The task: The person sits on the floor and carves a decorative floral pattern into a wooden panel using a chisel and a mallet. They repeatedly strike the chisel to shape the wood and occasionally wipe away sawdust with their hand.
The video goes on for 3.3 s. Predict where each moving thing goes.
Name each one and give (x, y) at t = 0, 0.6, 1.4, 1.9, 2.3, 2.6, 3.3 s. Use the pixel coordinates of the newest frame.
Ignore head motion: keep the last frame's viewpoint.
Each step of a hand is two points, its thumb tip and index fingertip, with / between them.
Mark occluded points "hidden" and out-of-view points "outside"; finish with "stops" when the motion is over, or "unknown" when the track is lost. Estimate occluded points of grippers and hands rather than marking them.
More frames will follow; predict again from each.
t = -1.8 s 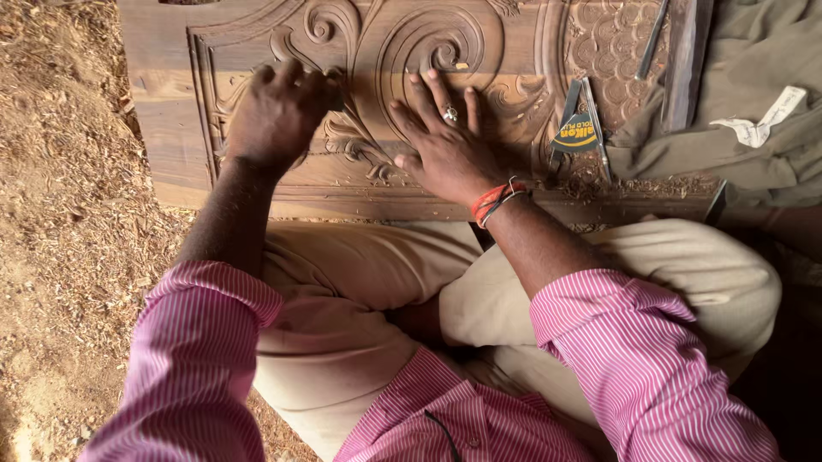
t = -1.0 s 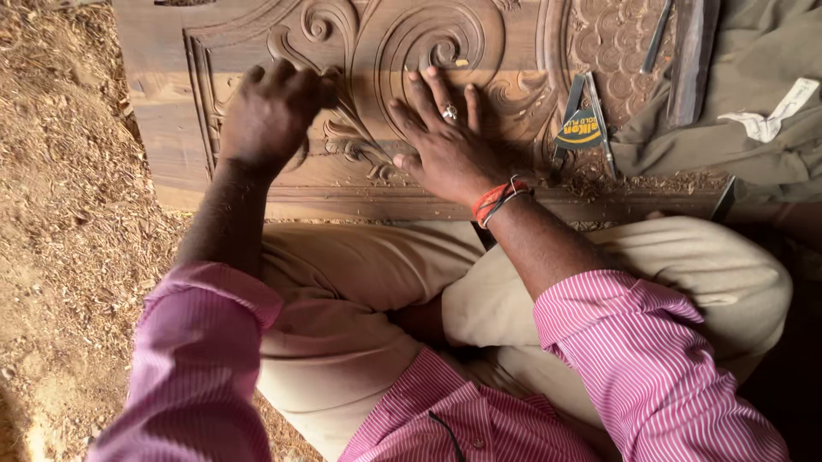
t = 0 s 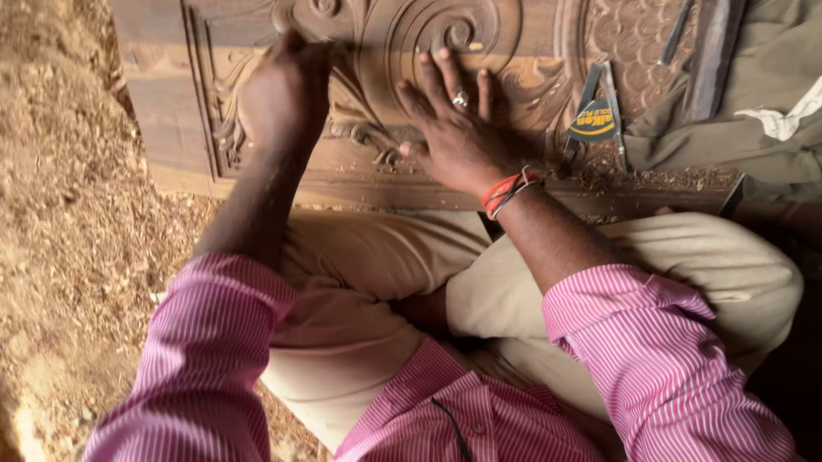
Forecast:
small folded piece of sandpaper: (338, 50) (356, 84) (303, 95) (303, 102) (311, 105) (364, 130) (297, 129)
left hand: (324, 46)/(320, 55) (346, 89)/(362, 87) (311, 95)/(305, 120) (304, 110)/(298, 120) (302, 100)/(319, 127) (360, 131)/(362, 124) (232, 92)/(204, 55)
right hand: (405, 154)/(405, 88) (404, 146)/(403, 80) (409, 146)/(405, 84) (414, 148)/(407, 88) (416, 151)/(406, 90) (380, 147)/(382, 68) (323, 138)/(297, 128)

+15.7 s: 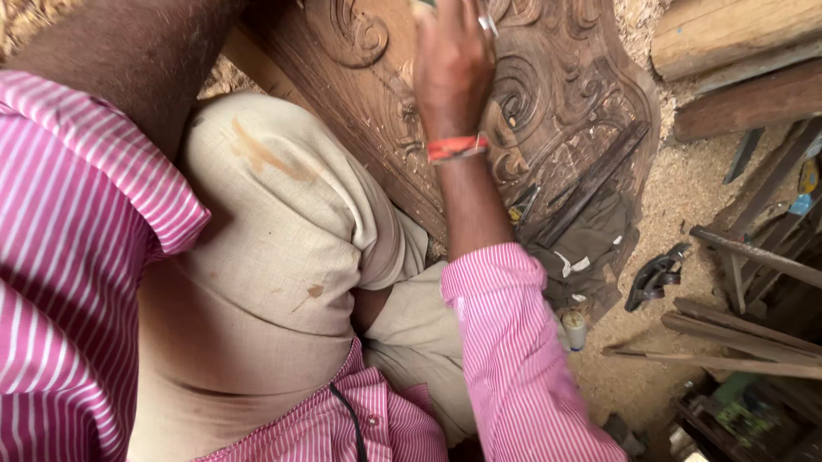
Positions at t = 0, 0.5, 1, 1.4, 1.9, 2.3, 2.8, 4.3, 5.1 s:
small folded piece of sandpaper: (424, 5) (447, 61) (516, 193) (544, 237) (521, 63) (468, 18) (489, 12) hidden hidden
right hand: (420, 16)/(433, 3) (453, 84)/(461, 81) (538, 202)/(514, 179) (565, 251)/(545, 227) (507, 182)/(519, 174) (516, 160)/(538, 161) (517, 161)/(538, 160) (507, 156)/(529, 159) (504, 154)/(525, 157)

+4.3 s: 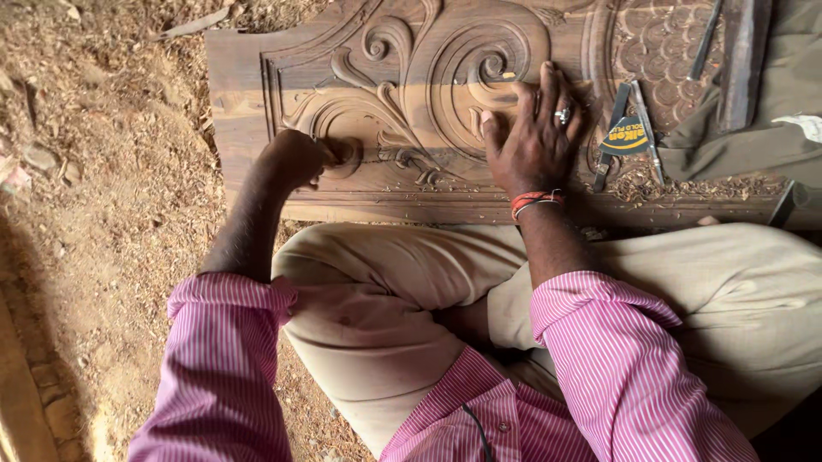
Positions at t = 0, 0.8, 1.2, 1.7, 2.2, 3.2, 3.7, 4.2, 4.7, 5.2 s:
small folded piece of sandpaper: hidden hidden (325, 130) (318, 112) (310, 93) (345, 92) (356, 94) (391, 124) (391, 151) hidden
left hand: (317, 167)/(317, 167) (327, 171)/(333, 165) (331, 144)/(325, 149) (364, 155)/(357, 156) (312, 111)/(315, 102) (336, 106)/(348, 95) (353, 115)/(370, 96) (387, 152)/(409, 135) (395, 187)/(409, 159) (348, 174)/(341, 163)

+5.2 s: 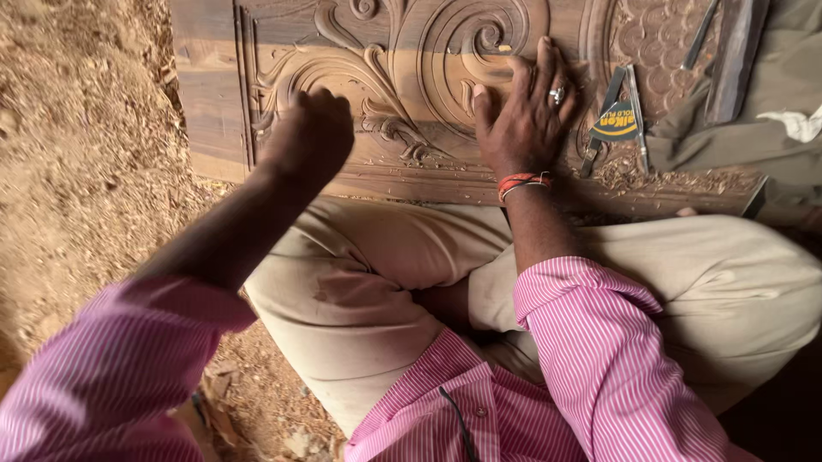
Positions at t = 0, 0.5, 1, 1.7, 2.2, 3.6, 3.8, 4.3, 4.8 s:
left hand: (328, 136)/(321, 124) (352, 106)/(368, 100) (391, 110)/(405, 104) (369, 112)/(386, 105) (366, 106)/(393, 96) (358, 103)/(373, 97) (326, 95)/(316, 96) (305, 81)/(295, 71) (316, 84)/(323, 77)
right hand: (479, 87)/(517, 55) (480, 88)/(518, 57) (481, 85)/(518, 55) (481, 89)/(519, 55) (482, 83)/(522, 50) (485, 85)/(525, 52) (483, 84)/(524, 50) (382, 128)/(373, 102) (560, 18)/outside

